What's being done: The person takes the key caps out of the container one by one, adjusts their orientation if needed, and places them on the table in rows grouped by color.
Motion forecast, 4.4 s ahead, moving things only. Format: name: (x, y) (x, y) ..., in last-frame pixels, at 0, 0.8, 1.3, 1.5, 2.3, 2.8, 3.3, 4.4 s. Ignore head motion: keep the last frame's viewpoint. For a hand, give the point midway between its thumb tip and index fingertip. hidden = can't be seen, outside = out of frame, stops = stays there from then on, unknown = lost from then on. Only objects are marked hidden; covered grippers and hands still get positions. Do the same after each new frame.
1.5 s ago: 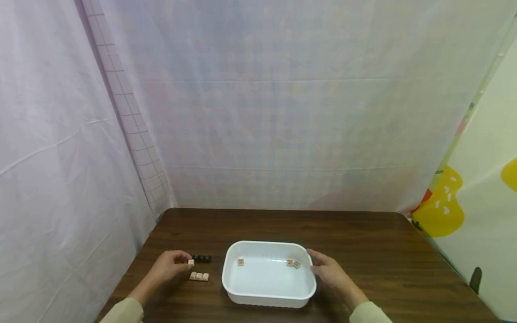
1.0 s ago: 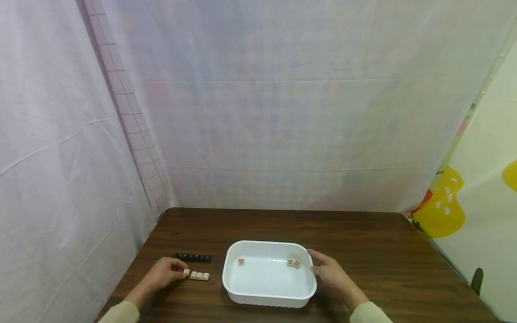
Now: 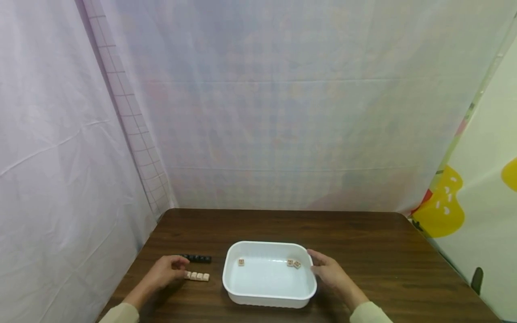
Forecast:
cream key cap: (290, 263) (290, 263) (290, 263) (290, 263) (282, 267) (277, 262) (269, 259) (249, 252)
left hand: (198, 266) (272, 252) (294, 260) (295, 263) (290, 267) (285, 263) (283, 260) (258, 250)

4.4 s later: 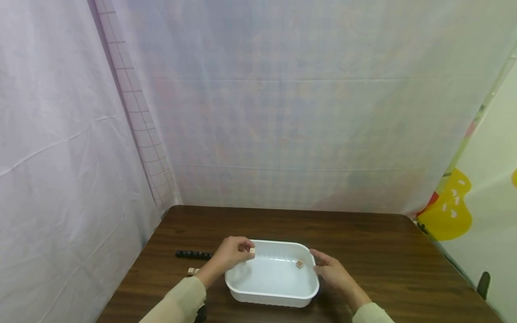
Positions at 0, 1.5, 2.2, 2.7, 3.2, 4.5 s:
cream key cap: (252, 250) (184, 267) stops
left hand: (262, 248) (194, 264) (196, 268) (202, 254) (248, 242) (303, 264)

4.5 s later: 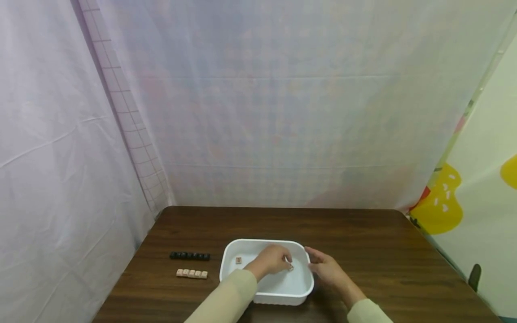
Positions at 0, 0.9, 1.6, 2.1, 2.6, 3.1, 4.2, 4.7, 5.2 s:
cream key cap: (290, 266) (287, 262) (281, 256) (271, 252) (256, 248) (237, 246) (172, 268) (175, 271) (174, 271)
left hand: (298, 262) (294, 263) (289, 254) (281, 251) (265, 247) (247, 245) (183, 266) (184, 270) (184, 263)

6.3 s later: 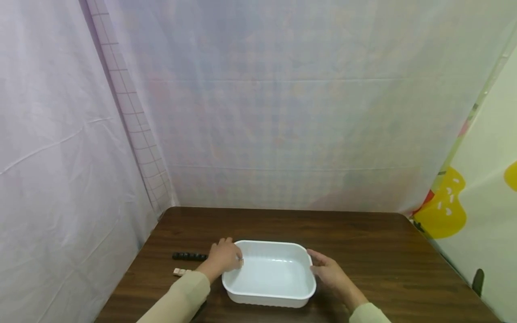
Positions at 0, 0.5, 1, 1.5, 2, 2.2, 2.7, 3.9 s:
cream key cap: (241, 261) (242, 260) (248, 250) (256, 253) (258, 250) (255, 248) (238, 245) (169, 268)
left hand: (250, 259) (251, 259) (257, 250) (265, 252) (267, 250) (265, 248) (248, 243) (179, 264)

